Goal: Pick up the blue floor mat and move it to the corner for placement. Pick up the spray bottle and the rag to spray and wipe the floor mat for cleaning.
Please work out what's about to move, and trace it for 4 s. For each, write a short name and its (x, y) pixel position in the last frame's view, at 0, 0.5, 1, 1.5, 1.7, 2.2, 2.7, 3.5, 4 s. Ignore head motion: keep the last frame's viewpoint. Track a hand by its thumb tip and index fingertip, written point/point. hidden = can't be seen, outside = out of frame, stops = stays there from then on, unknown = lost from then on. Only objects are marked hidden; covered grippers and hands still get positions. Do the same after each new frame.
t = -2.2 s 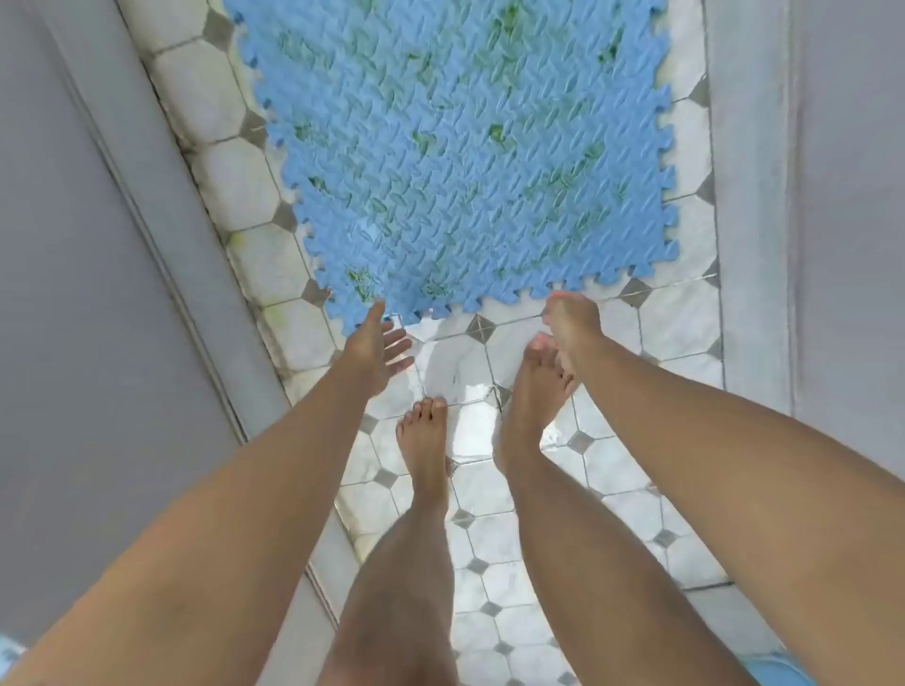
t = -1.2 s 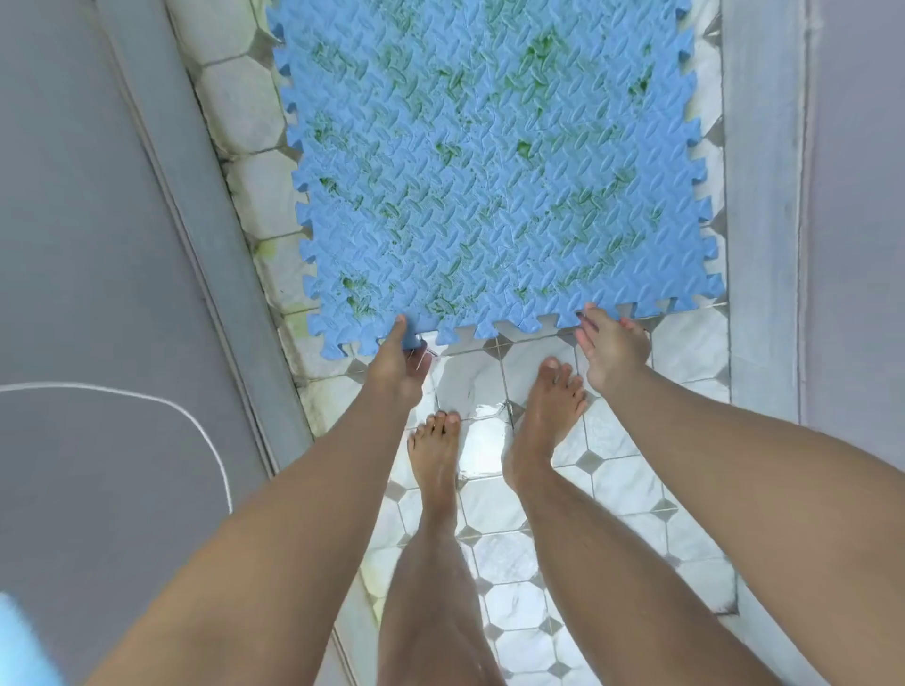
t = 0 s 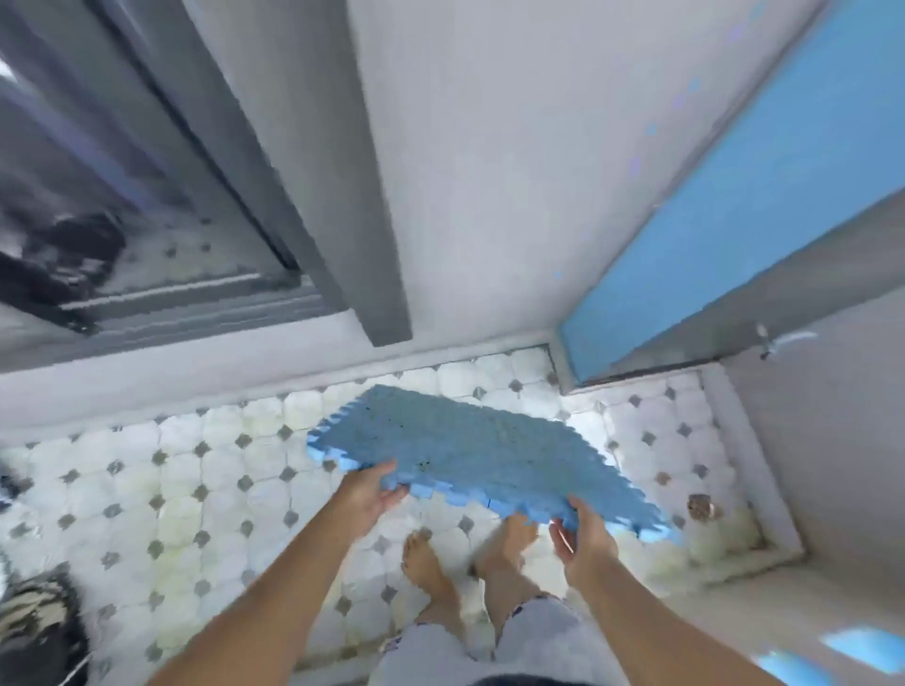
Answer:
blue foam floor mat: (474, 453) (680, 493) (728, 485) (738, 459) (716, 466) (716, 465) (704, 467) (652, 474) (652, 474)
left hand: (398, 468)/(394, 457) (673, 442)/(675, 434) (739, 419)/(718, 412) (735, 405)/(722, 398) (722, 405)/(699, 395) (714, 414)/(703, 409) (694, 421)/(682, 418) (846, 475)/(829, 454) outside
right hand: (564, 500)/(567, 508) (789, 601)/(773, 608) (826, 585)/(799, 591) (790, 542)/(775, 548) (770, 541)/(755, 546) (766, 537)/(758, 538) (753, 537)/(741, 536) (870, 566)/(869, 569) outside

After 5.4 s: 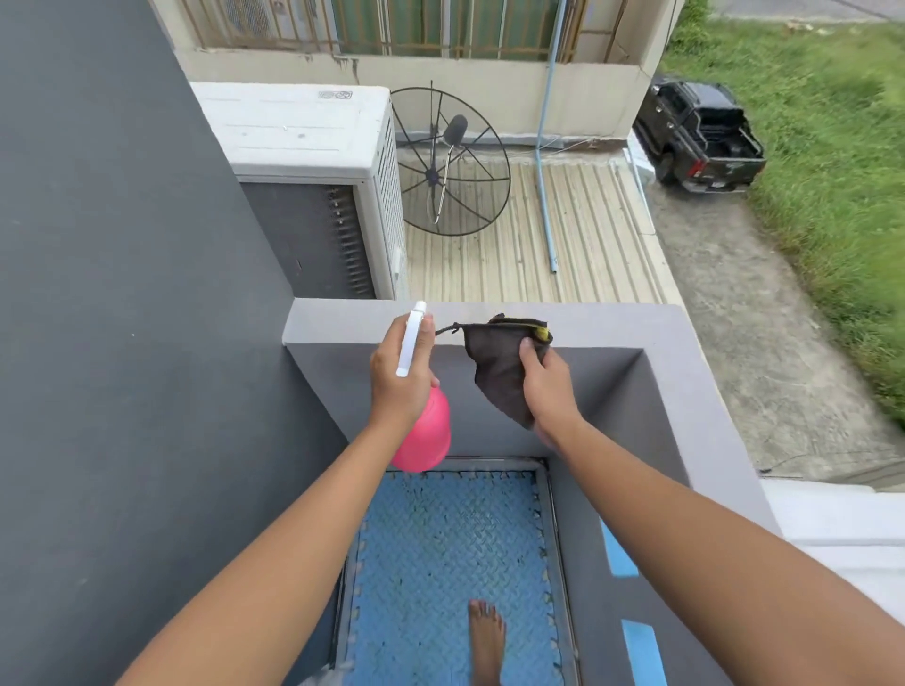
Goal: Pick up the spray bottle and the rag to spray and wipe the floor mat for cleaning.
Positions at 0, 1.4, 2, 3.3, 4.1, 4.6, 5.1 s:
pink spray bottle: (421, 417) (371, 683) outside outside outside outside outside
dark gray and yellow rag: (506, 364) (452, 552) (429, 556) (368, 627) (385, 676) (421, 562) (415, 680)
left hand: (424, 320)/(432, 327) (396, 608)/(382, 630) (383, 660)/(377, 682) outside (360, 676)/(360, 679) (394, 676)/outside (389, 682)/outside
right hand: (523, 340)/(509, 347) (451, 540)/(450, 544) (426, 544)/(427, 548) (361, 672)/(356, 656) (399, 676)/(389, 681) (428, 571)/(422, 561) outside

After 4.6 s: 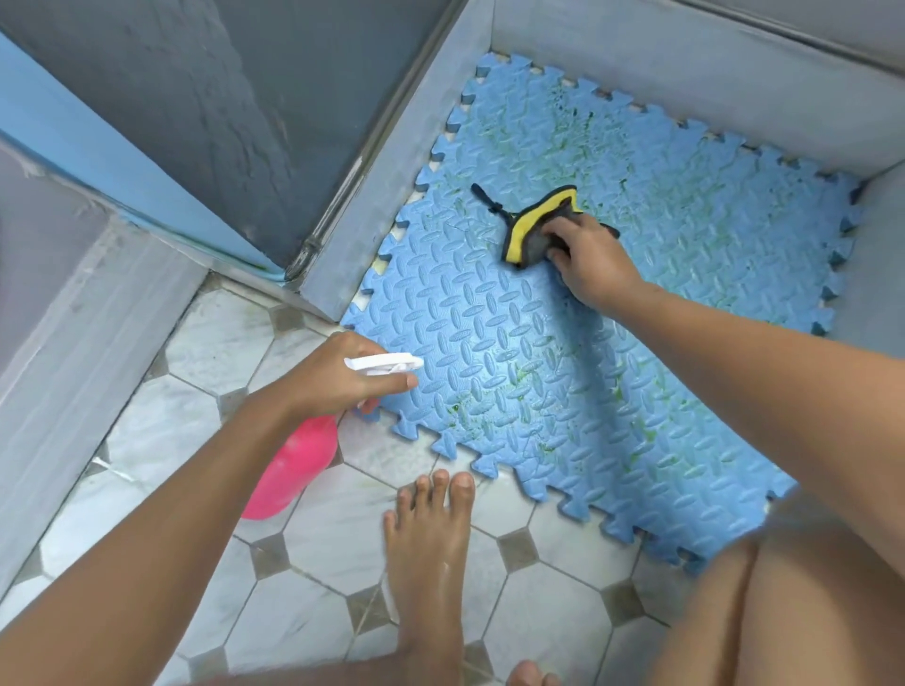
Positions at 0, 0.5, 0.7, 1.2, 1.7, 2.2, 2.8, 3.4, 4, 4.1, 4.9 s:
pink spray bottle: (294, 453) (288, 455) (280, 454) (280, 448) (271, 448) (351, 400) (424, 403) (474, 376) (475, 366) (474, 364) (453, 382)
dark gray and yellow rag: (544, 229) (451, 413) (487, 328) (417, 427) (389, 309) (658, 214) (751, 270) (831, 267) (797, 285) (745, 281) (803, 272)
left hand: (415, 378)/(376, 394) (400, 371)/(376, 382) (386, 363)/(379, 369) (384, 350)/(382, 354) (350, 330)/(352, 330) (474, 313)/(458, 340) (564, 320)/(517, 344) (620, 305)/(567, 319) (617, 277)/(568, 302) (608, 272)/(570, 296) (603, 334)/(553, 344)
right hand: (550, 252)/(544, 231) (476, 437)/(456, 431) (503, 344)/(482, 336) (441, 446)/(424, 439) (393, 349)/(376, 342) (677, 221)/(670, 208) (771, 272)/(772, 260) (849, 279)/(856, 270) (783, 300)/(799, 286) (727, 305)/(730, 287) (788, 298)/(804, 282)

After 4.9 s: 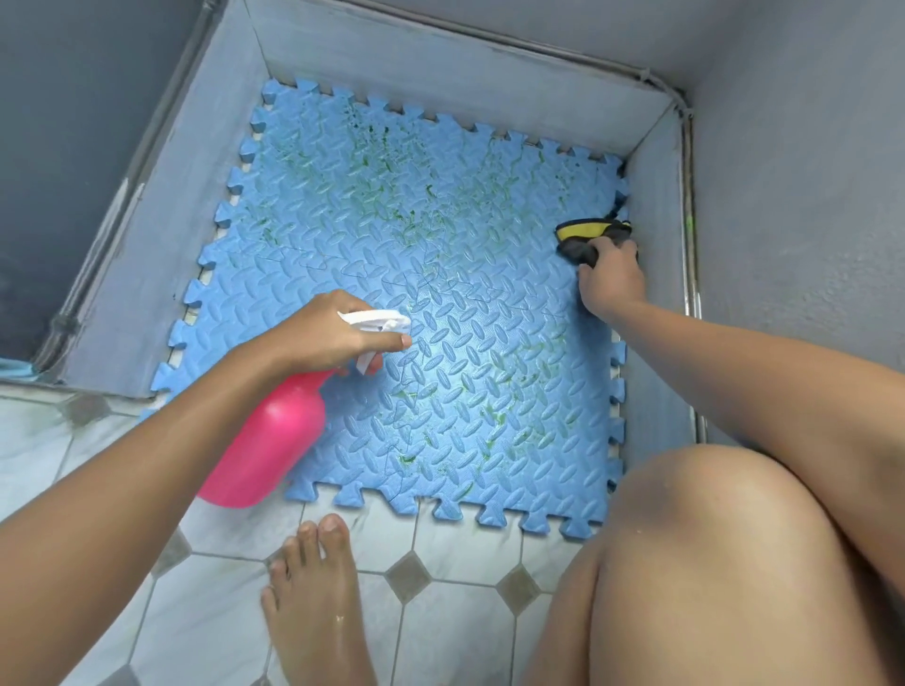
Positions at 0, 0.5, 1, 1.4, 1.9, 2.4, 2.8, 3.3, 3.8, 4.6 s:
pink spray bottle: (271, 431) (217, 476) (191, 496) (205, 494) (239, 480) (244, 482) (242, 477) (219, 448) (227, 371) (253, 384)
dark gray and yellow rag: (591, 242) (490, 262) (408, 375) (400, 457) (550, 296) (570, 386) (557, 432) (445, 285) (430, 289) (540, 267)
left hand: (414, 341)/(376, 362) (362, 363)/(316, 391) (311, 356)/(296, 380) (333, 354)/(309, 388) (384, 363)/(351, 400) (379, 360)/(351, 396) (366, 347)/(347, 376) (280, 288)/(277, 308) (261, 219)/(249, 257) (368, 271)/(327, 291)
right hand: (585, 266)/(595, 250) (483, 286)/(481, 269) (437, 387)/(415, 380) (450, 475)/(418, 481) (557, 330)/(545, 309) (593, 424)/(581, 410) (591, 445)/(570, 445) (449, 309)/(442, 295) (427, 306)/(426, 297) (538, 273)/(547, 267)

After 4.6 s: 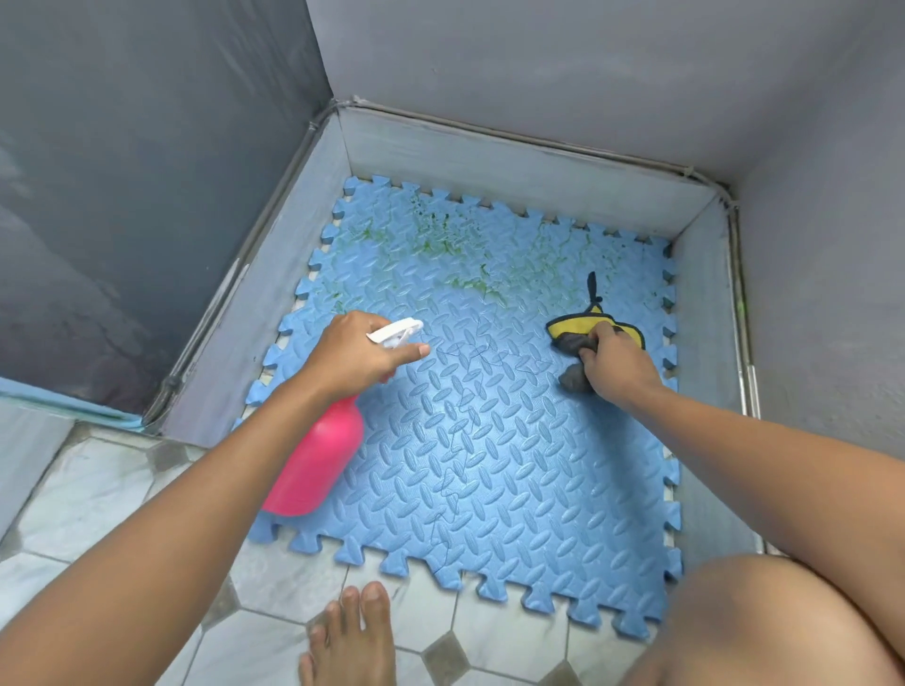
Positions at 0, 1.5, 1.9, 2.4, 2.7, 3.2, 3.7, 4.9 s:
pink spray bottle: (318, 446) (323, 435) (322, 428) (330, 430) (329, 430) (341, 434) (398, 382) (455, 329)
dark gray and yellow rag: (588, 342) (594, 345) (591, 343) (591, 344) (591, 344) (591, 343) (638, 340) (586, 316)
left hand: (428, 345)/(390, 362) (388, 299)/(357, 328) (383, 296)/(355, 319) (422, 318)/(391, 342) (408, 311)/(385, 331) (448, 333)/(407, 350) (515, 300)/(479, 312) (558, 249)/(525, 254)
right hand: (586, 348)/(595, 343) (588, 351)/(599, 338) (584, 350)/(595, 337) (584, 351)/(594, 338) (583, 351)/(593, 337) (585, 352)/(594, 338) (634, 349)/(656, 341) (566, 328)/(574, 310)

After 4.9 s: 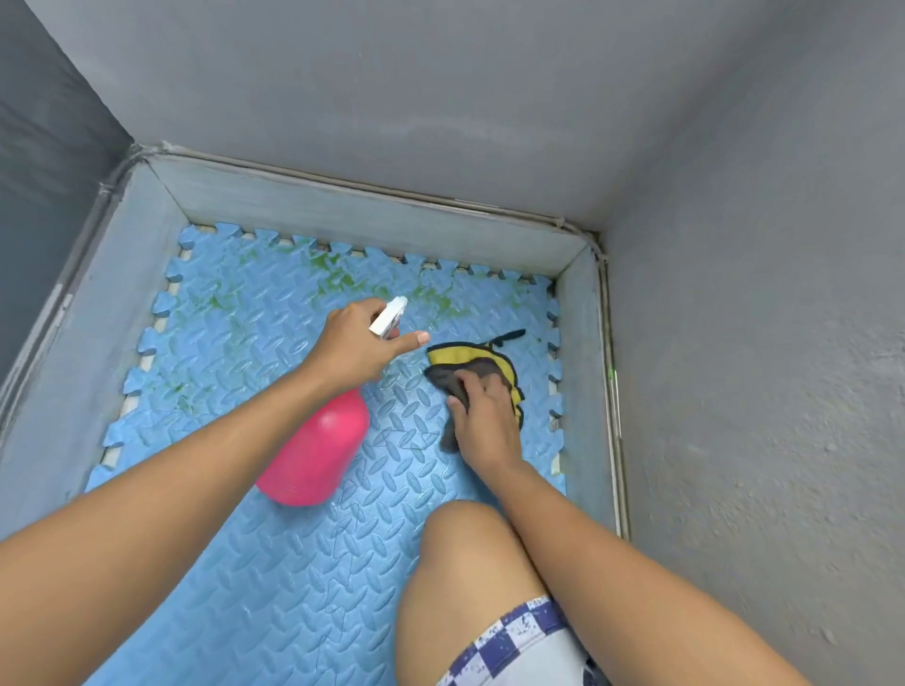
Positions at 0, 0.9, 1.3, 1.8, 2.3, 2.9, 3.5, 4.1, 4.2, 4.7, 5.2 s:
pink spray bottle: (318, 438) (320, 434) (321, 440) (301, 431) (176, 480) (142, 553) (107, 592) (43, 653) (47, 653) (112, 510) (102, 483)
dark gray and yellow rag: (472, 379) (522, 332) (523, 289) (523, 289) (302, 366) (412, 310) (283, 402) (206, 270) (206, 280) (325, 327) (337, 262)
left hand: (427, 334)/(395, 335) (406, 326)/(393, 334) (412, 336)/(389, 332) (343, 325)/(358, 314) (204, 353)/(218, 346) (192, 392)/(175, 415) (125, 434)/(104, 446) (44, 477)/(54, 500) (54, 474)/(55, 504) (155, 347)/(129, 366) (123, 329)/(94, 355)
right hand: (453, 395)/(460, 372) (526, 339)/(536, 327) (526, 297)/(542, 287) (527, 298)/(544, 287) (303, 392)/(288, 359) (397, 330)/(406, 309) (284, 431)/(270, 407) (215, 284)/(211, 280) (201, 304)/(194, 295) (328, 336)/(322, 318) (320, 273)/(332, 260)

